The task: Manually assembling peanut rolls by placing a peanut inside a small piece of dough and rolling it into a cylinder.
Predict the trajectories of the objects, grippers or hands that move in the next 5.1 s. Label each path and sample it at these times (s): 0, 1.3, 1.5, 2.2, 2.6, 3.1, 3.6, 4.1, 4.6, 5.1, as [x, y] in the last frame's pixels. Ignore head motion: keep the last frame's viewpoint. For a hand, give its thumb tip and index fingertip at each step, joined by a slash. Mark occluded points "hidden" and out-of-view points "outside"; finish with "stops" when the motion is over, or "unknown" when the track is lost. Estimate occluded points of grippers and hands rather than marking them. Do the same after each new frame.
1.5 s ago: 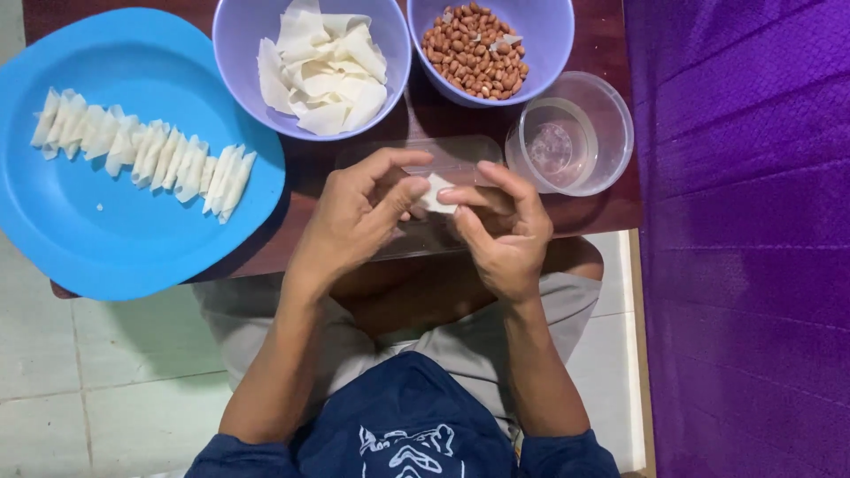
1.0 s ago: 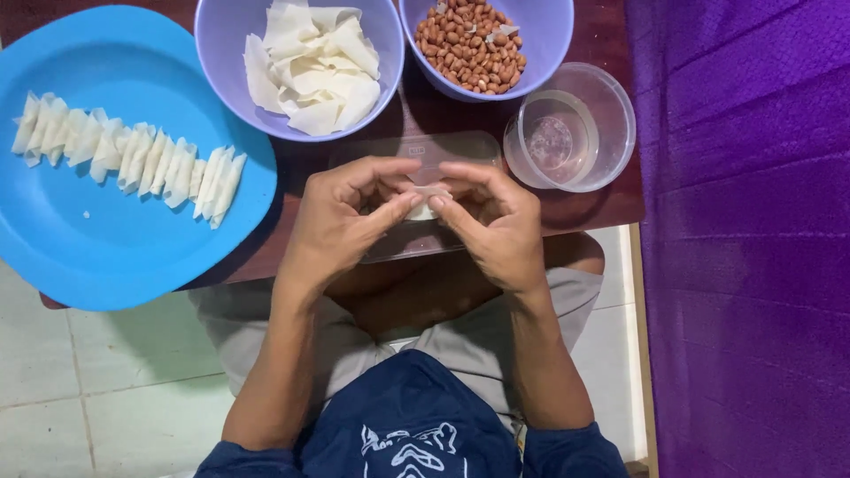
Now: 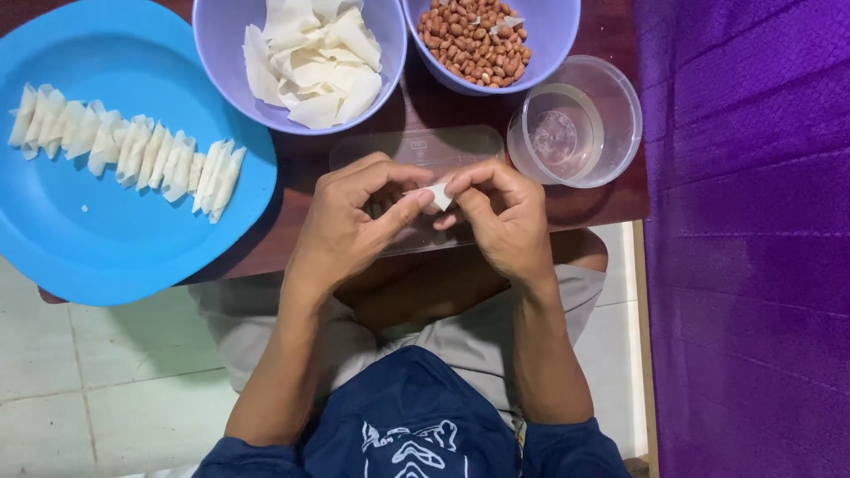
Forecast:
small white dough piece: [437, 197] [432, 192] [428, 194] [424, 203] [425, 191] [422, 188] [421, 172] stops
left hand: [427, 199]/[432, 182] [417, 193]/[422, 181] [421, 197]/[423, 176] [402, 189]/[405, 176] [413, 205]/[411, 203] [417, 204]/[407, 200] [419, 206]/[404, 214] [417, 209]/[400, 223] [415, 196]/[398, 215] [415, 191]/[398, 211]
right hand: [455, 184]/[449, 186] [449, 197]/[448, 167] [449, 193]/[448, 177] [434, 211]/[432, 200] [433, 205]/[428, 195] [432, 200]/[435, 193] [443, 217]/[443, 216] [459, 209]/[446, 205] [457, 200]/[447, 198] [453, 200]/[442, 196]

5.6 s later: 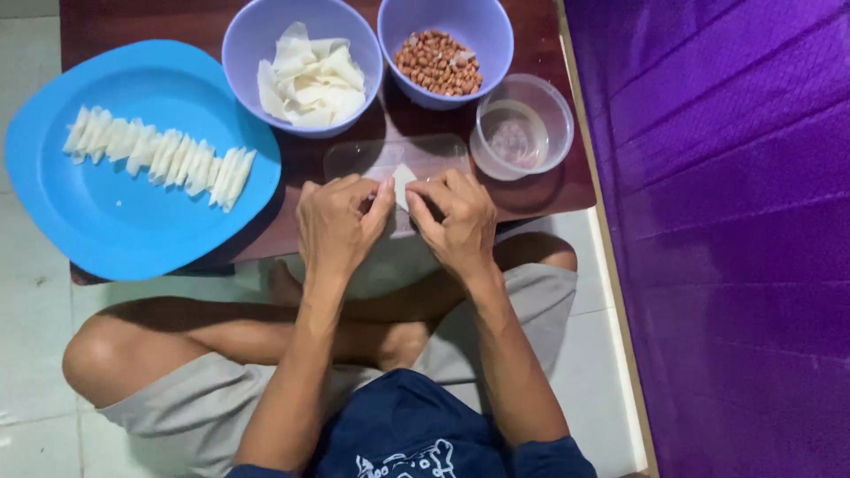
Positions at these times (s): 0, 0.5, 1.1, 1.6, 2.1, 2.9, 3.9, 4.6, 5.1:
left hand: [393, 185]/[381, 203] [404, 102]/[418, 86] [406, 91]/[414, 81] [412, 79]/[420, 77] [412, 78]/[421, 78] [398, 190]/[403, 172] [409, 184]/[404, 185] [402, 184]/[397, 177] [405, 183]/[402, 185]
right hand: [407, 194]/[409, 190] [464, 102]/[455, 92] [446, 63]/[439, 47] [453, 66]/[447, 60] [439, 65]/[432, 65] [434, 190]/[421, 170] [415, 180]/[409, 177] stops

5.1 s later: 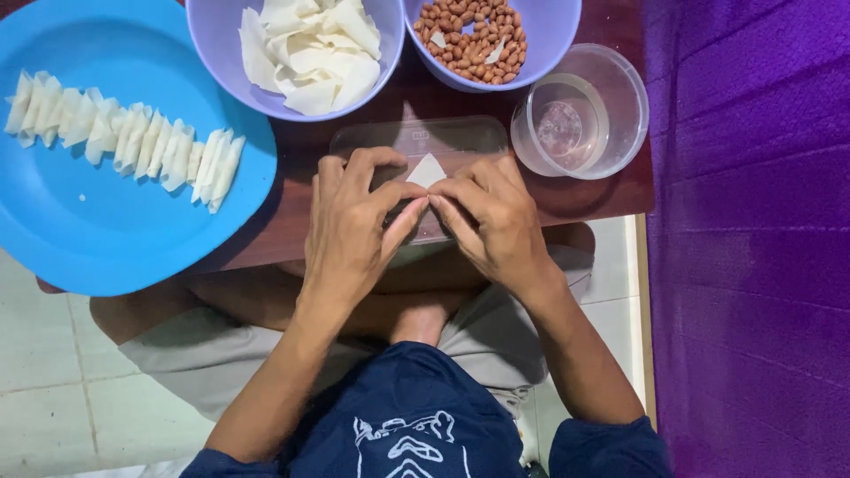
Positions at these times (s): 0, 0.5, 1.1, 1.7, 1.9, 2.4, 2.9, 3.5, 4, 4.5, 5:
small white dough piece: [426, 173] [423, 170] [421, 175] [420, 174] [419, 175] [420, 174] [418, 180] [440, 241] [431, 212] [427, 202] [419, 207]
left hand: [426, 199]/[421, 201] [424, 196]/[418, 198] [424, 194]/[415, 199] [420, 195]/[416, 196] [418, 194]/[412, 196] [420, 194]/[413, 194] [414, 190]/[410, 186] [438, 259]/[443, 235] [443, 228]/[432, 219] [443, 217]/[430, 208] [440, 224]/[416, 195]
right hand: [435, 196]/[431, 194] [429, 187]/[428, 187] [432, 195]/[428, 187] [430, 190]/[427, 189] [431, 191]/[428, 187] [430, 188]/[428, 188] [425, 188]/[424, 188] [442, 235]/[428, 252] [442, 226]/[434, 204] [441, 218]/[434, 204] [433, 229]/[421, 212]

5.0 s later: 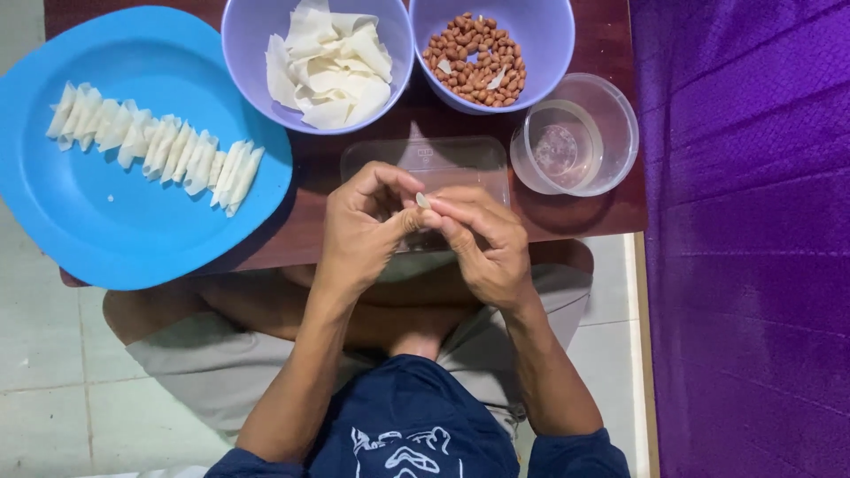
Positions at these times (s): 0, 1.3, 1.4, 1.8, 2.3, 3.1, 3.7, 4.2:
small white dough piece: [422, 202] [438, 227] [437, 224] [463, 196] [488, 137] [495, 102] [421, 185] [454, 191]
left hand: [443, 218]/[421, 191] [440, 241]/[442, 223] [429, 225]/[430, 217] [456, 214]/[459, 218] [410, 151]/[412, 112] [389, 150]/[387, 107] [428, 194]/[431, 177] [424, 188]/[433, 192]
right hand: [436, 220]/[425, 204] [443, 232]/[430, 227] [445, 228]/[429, 222] [464, 205]/[448, 199] [497, 148]/[485, 137] [503, 116]/[492, 113] [423, 200]/[416, 198] [459, 194]/[446, 202]

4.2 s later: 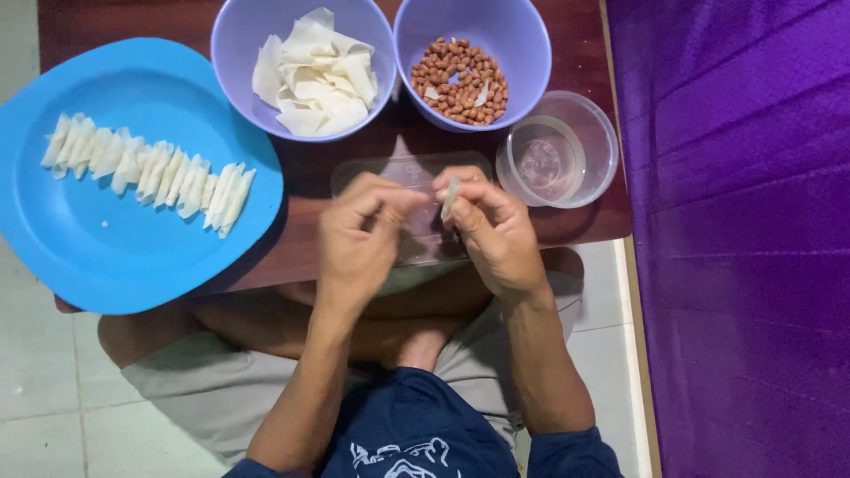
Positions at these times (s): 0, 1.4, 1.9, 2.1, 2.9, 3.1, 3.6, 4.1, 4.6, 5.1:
small white dough piece: [449, 199] [424, 226] [406, 242] [377, 246] [231, 228] [237, 214] [253, 197] [237, 179] [235, 197] [224, 244]
blue plate with dough rolls: [135, 174] [135, 174] [135, 174] [135, 174] [146, 175] [133, 185] [136, 204] [119, 204] [124, 201] [149, 208]
left hand: [419, 196]/[428, 200] [441, 243]/[432, 220] [399, 248]/[397, 241] [376, 259]/[372, 245] [145, 316]/[114, 278] [159, 312]/[129, 288] [221, 328]/[191, 305] [185, 324]/[159, 309] [27, 314]/outside [177, 330]/[185, 318]
right hand: [453, 201]/[442, 210] [431, 242]/[423, 238] [407, 253]/[400, 245] [379, 256]/[370, 253] [216, 247]/[212, 239] [223, 232]/[220, 223] [241, 213]/[236, 202] [224, 196]/[220, 185] [220, 211]/[220, 208] [207, 261]/[199, 260]

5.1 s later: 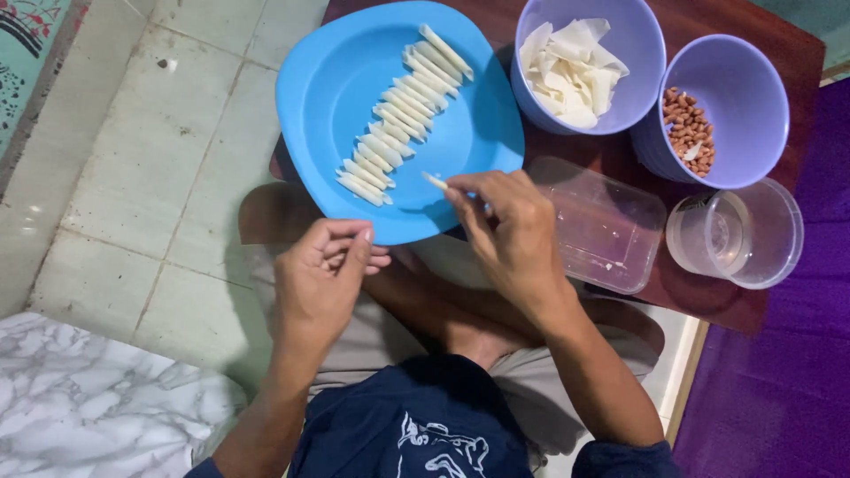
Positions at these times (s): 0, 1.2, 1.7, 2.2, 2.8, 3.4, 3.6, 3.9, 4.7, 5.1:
small white dough piece: [437, 182] [385, 211] [381, 210] [384, 208] [392, 205] stops
blue plate with dough rolls: [400, 122] [379, 120] [379, 123] [379, 121] [383, 118] [401, 129] [401, 129] [401, 129] [384, 102] [372, 102]
left hand: [369, 235]/[371, 228] [381, 239]/[367, 213] [382, 241]/[370, 213] [380, 239]/[364, 210] [376, 231]/[360, 206] [500, 284]/[497, 263] [520, 270]/[521, 254] [509, 234]/[499, 200] [416, 235]/[410, 203] [401, 230]/[398, 201]
right hand: [449, 191]/[442, 187] [406, 202]/[411, 216] [402, 205]/[407, 210] [410, 201]/[410, 205] [474, 191]/[461, 183] [547, 186]/[546, 158] [586, 168]/[603, 126] [583, 157]/[583, 135] [439, 172]/[452, 190] [446, 183]/[431, 178]

